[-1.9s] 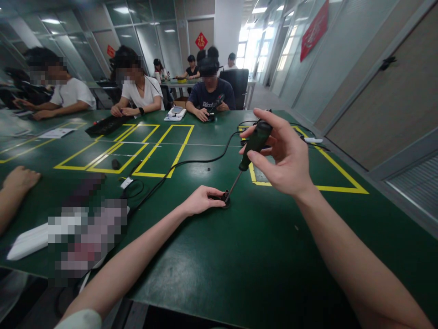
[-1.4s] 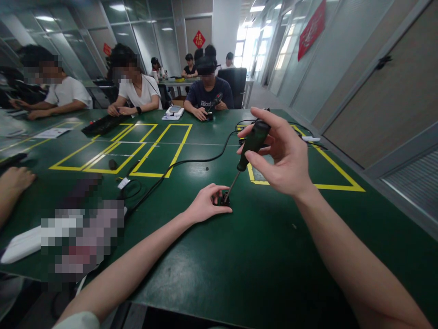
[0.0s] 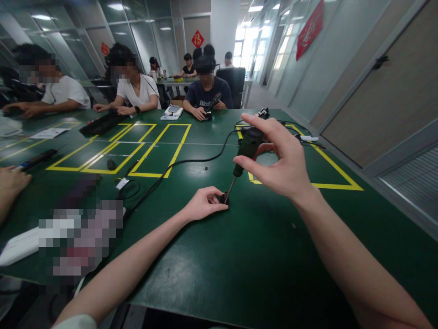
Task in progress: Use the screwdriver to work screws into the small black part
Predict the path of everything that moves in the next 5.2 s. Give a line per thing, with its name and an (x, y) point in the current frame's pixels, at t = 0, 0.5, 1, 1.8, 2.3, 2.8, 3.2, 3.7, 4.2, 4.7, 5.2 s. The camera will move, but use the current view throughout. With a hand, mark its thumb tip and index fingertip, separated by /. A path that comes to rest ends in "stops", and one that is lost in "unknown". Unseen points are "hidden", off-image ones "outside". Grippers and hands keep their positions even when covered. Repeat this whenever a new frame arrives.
dark green-handled screwdriver: (241, 164) (244, 161) (246, 161) (238, 163) (237, 162) (238, 161) (239, 160) (238, 160) (239, 161) (238, 161) (253, 159)
right hand: (233, 161)/(235, 118) (241, 153)/(238, 123) (244, 152)/(240, 114) (234, 161)/(232, 118) (238, 158)/(232, 116) (235, 159)/(232, 116) (236, 154)/(237, 109) (230, 158)/(234, 113) (231, 158)/(234, 114) (231, 159)/(232, 113) (243, 151)/(255, 98)

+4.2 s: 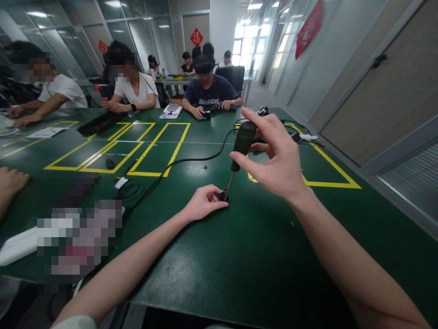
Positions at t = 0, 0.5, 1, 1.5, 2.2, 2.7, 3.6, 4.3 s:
dark green-handled screwdriver: (238, 159) (237, 160) (252, 157) (243, 163) stops
right hand: (230, 156)/(234, 112) (230, 157)/(231, 111) (242, 149)/(255, 95) (233, 160)/(238, 109) (229, 164)/(232, 117) (226, 160)/(234, 114) (223, 170)/(234, 133) (226, 162)/(236, 124)

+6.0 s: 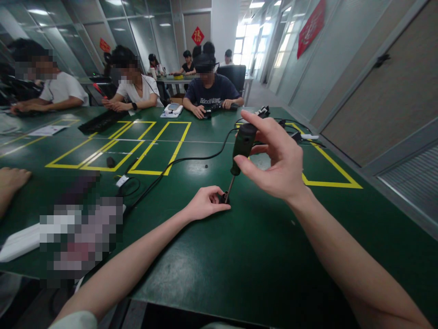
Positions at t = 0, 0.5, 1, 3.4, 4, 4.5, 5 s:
dark green-handled screwdriver: (238, 162) (238, 159) (243, 162) (262, 175) (261, 195) (262, 190) (276, 201)
small black plastic part: (223, 198) (223, 199) (223, 198) hidden hidden (145, 164) (224, 201)
right hand: (234, 159)/(233, 116) (232, 155)/(234, 114) (237, 158)/(233, 117) (241, 163)/(253, 155) (279, 186)/(264, 191) (271, 191)/(265, 189) (284, 183)/(276, 191)

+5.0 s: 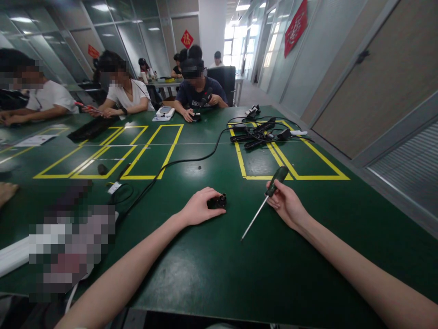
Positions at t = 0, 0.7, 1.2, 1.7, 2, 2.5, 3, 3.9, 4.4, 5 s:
dark green-handled screwdriver: (266, 198) (268, 185) (235, 157) (232, 160) (229, 161) stops
right hand: (272, 180)/(266, 189) (273, 161)/(266, 174) (226, 154)/(231, 158) (220, 162)/(227, 161) (213, 166)/(222, 158) (219, 162)/(217, 143) (221, 162)/(228, 120) (225, 160)/(230, 116) (223, 162)/(227, 116) (216, 164)/(229, 112)

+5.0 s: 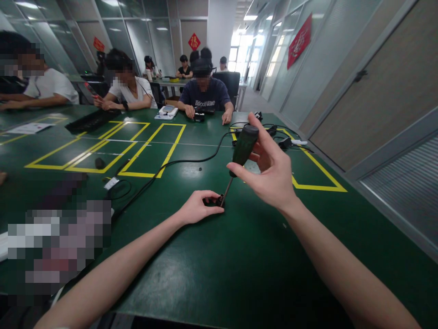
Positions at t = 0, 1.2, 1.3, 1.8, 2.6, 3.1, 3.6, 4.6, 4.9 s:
right hand: (224, 166)/(242, 115) (227, 174)/(237, 149) (227, 174)/(237, 148) (228, 175)/(239, 148) (226, 168)/(233, 146) (223, 168)/(236, 149) (229, 166)/(231, 144) (227, 166)/(229, 142) (227, 168)/(227, 142)

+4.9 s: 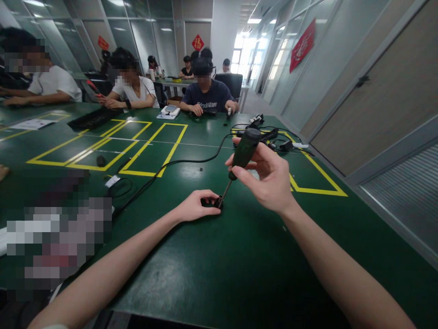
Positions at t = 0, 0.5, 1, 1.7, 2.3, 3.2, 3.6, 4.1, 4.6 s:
right hand: (228, 169)/(229, 144) (227, 170)/(228, 143) (228, 171)/(239, 136) (227, 177)/(234, 148) (226, 170)/(233, 140) (225, 167)/(230, 141) (225, 168)/(231, 144) (225, 168)/(227, 141) (227, 166)/(233, 139)

